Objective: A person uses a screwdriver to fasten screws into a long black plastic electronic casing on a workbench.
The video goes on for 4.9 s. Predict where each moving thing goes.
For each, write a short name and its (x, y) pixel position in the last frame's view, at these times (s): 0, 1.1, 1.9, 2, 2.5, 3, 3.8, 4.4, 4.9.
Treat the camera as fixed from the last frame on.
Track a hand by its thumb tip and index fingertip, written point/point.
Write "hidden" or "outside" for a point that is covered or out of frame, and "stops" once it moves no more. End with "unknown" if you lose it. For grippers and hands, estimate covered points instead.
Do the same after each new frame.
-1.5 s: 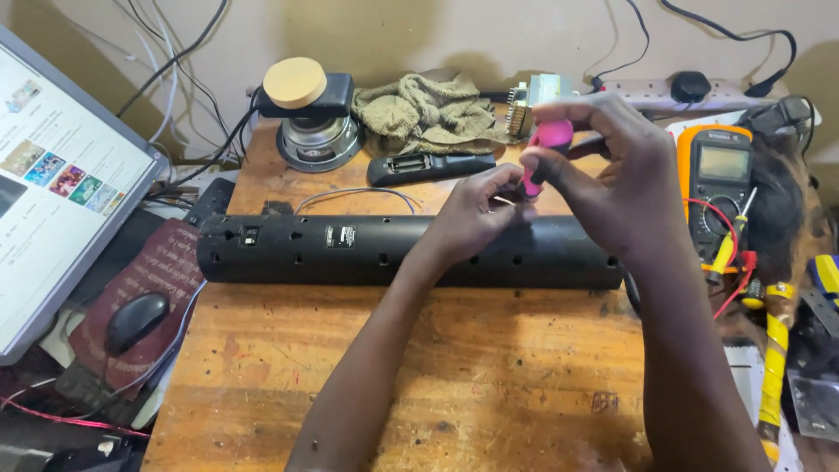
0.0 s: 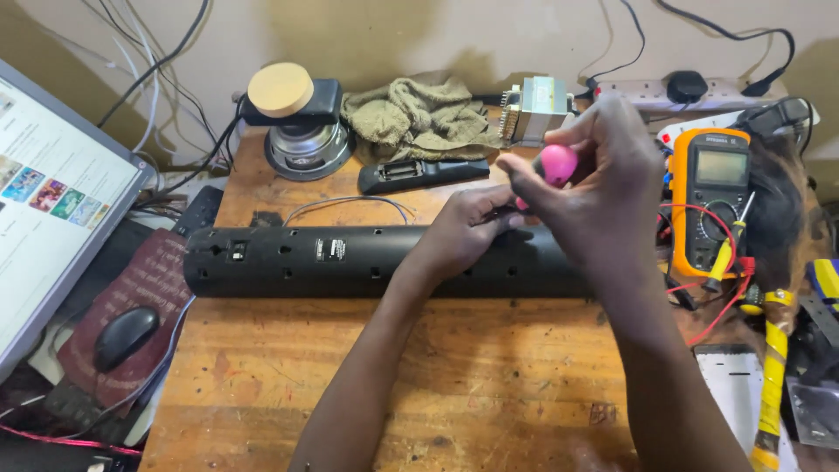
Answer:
long black plastic casing: (400, 261) (402, 259) (396, 266) (396, 265) (398, 269) (398, 271) (410, 279) stops
pink and black screwdriver: (537, 185) (553, 169) (639, 165) (644, 166) (595, 196) (541, 231) (547, 252) (556, 264) (548, 256)
left hand: (527, 222)/(540, 201) (485, 289)/(480, 207) (486, 309)/(478, 223) (485, 308)/(480, 222) (490, 309)/(481, 222) (485, 292)/(481, 218) (538, 282)/(513, 268) (531, 277)/(538, 252) (532, 291)/(524, 257)
right hand: (500, 156)/(563, 152) (527, 182)/(550, 132) (626, 160)/(671, 99) (631, 160)/(678, 97) (576, 203)/(589, 164) (529, 245)/(534, 209) (546, 263)/(531, 214) (524, 253)/(549, 221) (528, 239)/(590, 239)

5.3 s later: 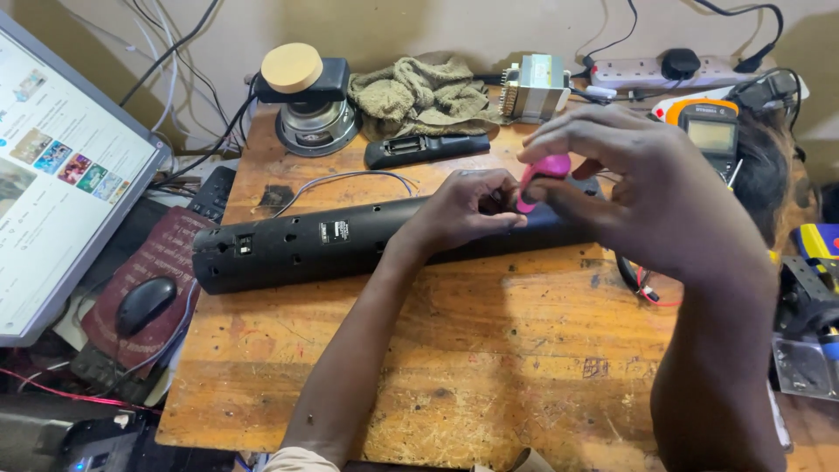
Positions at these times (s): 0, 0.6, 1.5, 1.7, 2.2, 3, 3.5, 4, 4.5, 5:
pink and black screwdriver: (532, 191) (536, 194) (522, 200) (528, 203) (531, 205) (539, 178) (604, 197) (571, 211) (520, 192) (519, 210)
left hand: (525, 223)/(508, 212) (526, 231)/(533, 202) (513, 220)/(541, 212) (524, 244)/(519, 216) (514, 229)/(529, 222) (485, 240)/(515, 171) (473, 266)/(489, 186) (474, 255)/(483, 186) (510, 228)/(516, 201) (518, 225)/(526, 216)
right hand: (532, 188)/(527, 164) (526, 187)/(532, 160) (560, 186)/(527, 168) (505, 188)/(570, 185) (525, 210)/(548, 171) (536, 182)/(546, 131) (624, 192)/(644, 148) (586, 214)/(606, 180) (497, 193)/(512, 157) (466, 158)/(475, 97)

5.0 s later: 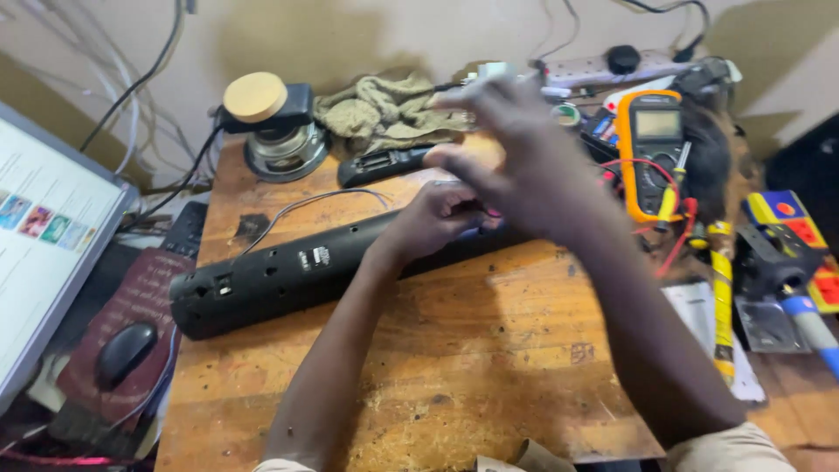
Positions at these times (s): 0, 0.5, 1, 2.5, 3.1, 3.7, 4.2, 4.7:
pink and black screwdriver: (490, 207) (504, 197) (503, 198) (497, 207) (494, 213) (492, 215) (449, 215) (442, 214)
left hand: (492, 222)/(498, 213) (500, 227)/(497, 220) (499, 231)/(494, 223) (498, 243)/(501, 214) (497, 237)/(508, 221) (494, 235)/(507, 221) (456, 240)/(459, 227) (457, 242)/(440, 229)
right hand: (433, 163)/(434, 107) (612, 174)/(611, 152) (542, 99)/(551, 23) (487, 200)/(524, 181) (507, 210)/(497, 179) (527, 209)/(477, 169) (428, 214)/(439, 177) (407, 208)/(462, 187)

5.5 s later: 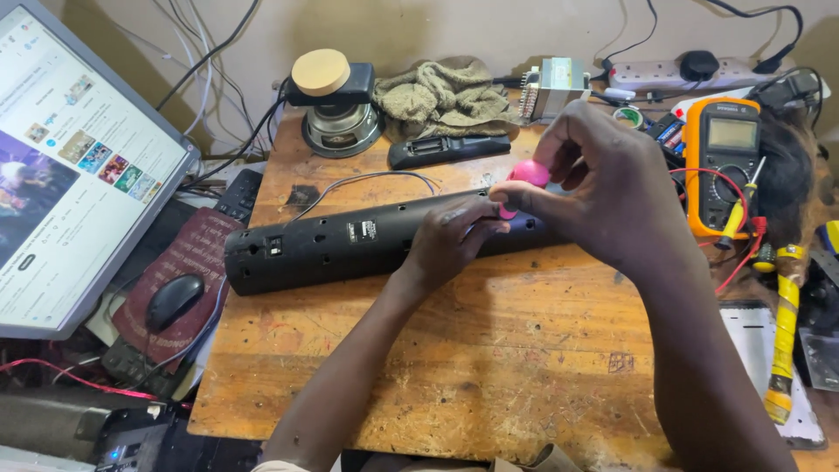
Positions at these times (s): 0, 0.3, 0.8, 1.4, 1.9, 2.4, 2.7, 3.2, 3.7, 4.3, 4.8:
pink and black screwdriver: (515, 194) (508, 201) (498, 199) (505, 191) (508, 197) (496, 195) (509, 195) (504, 196) (500, 214) stops
left hand: (506, 226)/(500, 213) (479, 224)/(501, 212) (505, 228)/(491, 221) (490, 221)/(497, 211) (509, 236)/(502, 204) (494, 226)/(513, 204) (513, 231)/(495, 218) (492, 224)/(503, 196) (496, 223)/(490, 225) (489, 225)/(510, 217) (513, 237)/(489, 230)
right hand: (499, 194)/(547, 170) (538, 192)/(500, 176) (490, 200)/(495, 171) (498, 190)/(519, 169) (484, 192)/(548, 181) (500, 190)/(497, 161) (478, 178)/(551, 174) (483, 191)/(516, 173) (383, 171)/(410, 73) (531, 180)/(486, 176) (493, 194)/(536, 182)

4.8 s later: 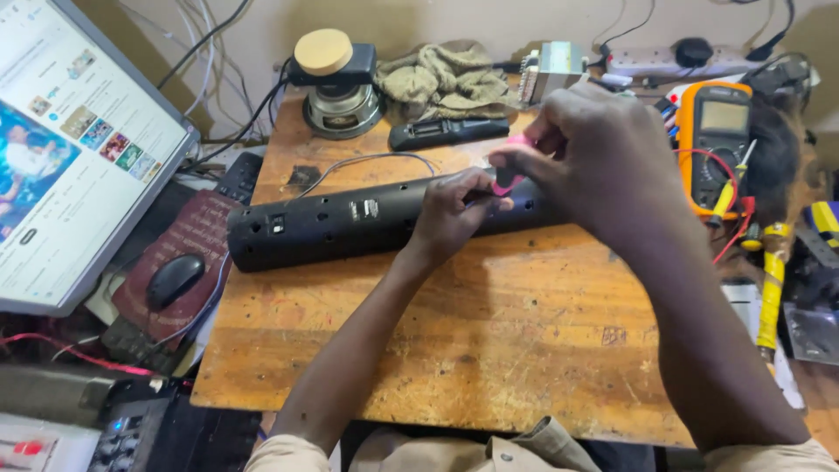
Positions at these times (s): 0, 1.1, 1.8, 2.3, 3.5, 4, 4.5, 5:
pink and black screwdriver: (506, 174) (498, 172) (551, 113) (515, 110) (497, 113) (486, 108) (490, 106) (498, 108)
left hand: (513, 208)/(490, 202) (489, 203)/(508, 189) (480, 232)/(469, 176) (479, 229)/(467, 177) (476, 162)/(489, 144) (490, 158)/(489, 147) (494, 157)/(477, 153) (489, 213)/(471, 147)
right hand: (495, 159)/(537, 148) (508, 166)/(492, 146) (526, 111)/(552, 85) (497, 106)/(528, 70) (497, 108)/(479, 75) (465, 101)/(463, 67) (467, 95)/(510, 76) (481, 109)/(479, 65)

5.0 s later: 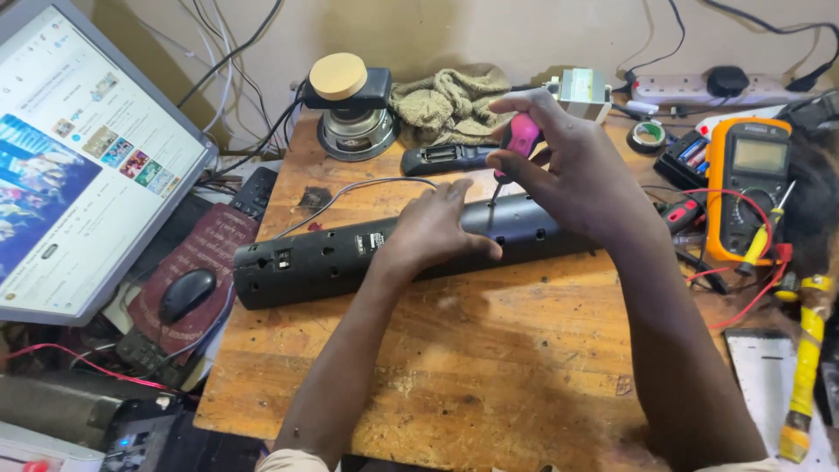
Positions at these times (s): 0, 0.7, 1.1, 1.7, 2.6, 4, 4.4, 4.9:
pink and black screwdriver: (511, 157) (534, 148) (637, 128) (558, 220) (570, 221) (552, 263) stops
left hand: (501, 253)/(485, 180) (516, 268)/(490, 173) (510, 282)/(488, 213) (502, 279)/(486, 207) (500, 282)/(486, 212) (495, 286)/(493, 212) (500, 282)/(492, 210) (508, 288)/(493, 209)
right hand: (493, 158)/(492, 111) (512, 152)/(525, 91) (681, 64)/(713, 29) (540, 228)/(537, 170) (563, 226)/(573, 185) (541, 237)/(560, 195) (546, 234)/(564, 192) (542, 245)/(559, 205)

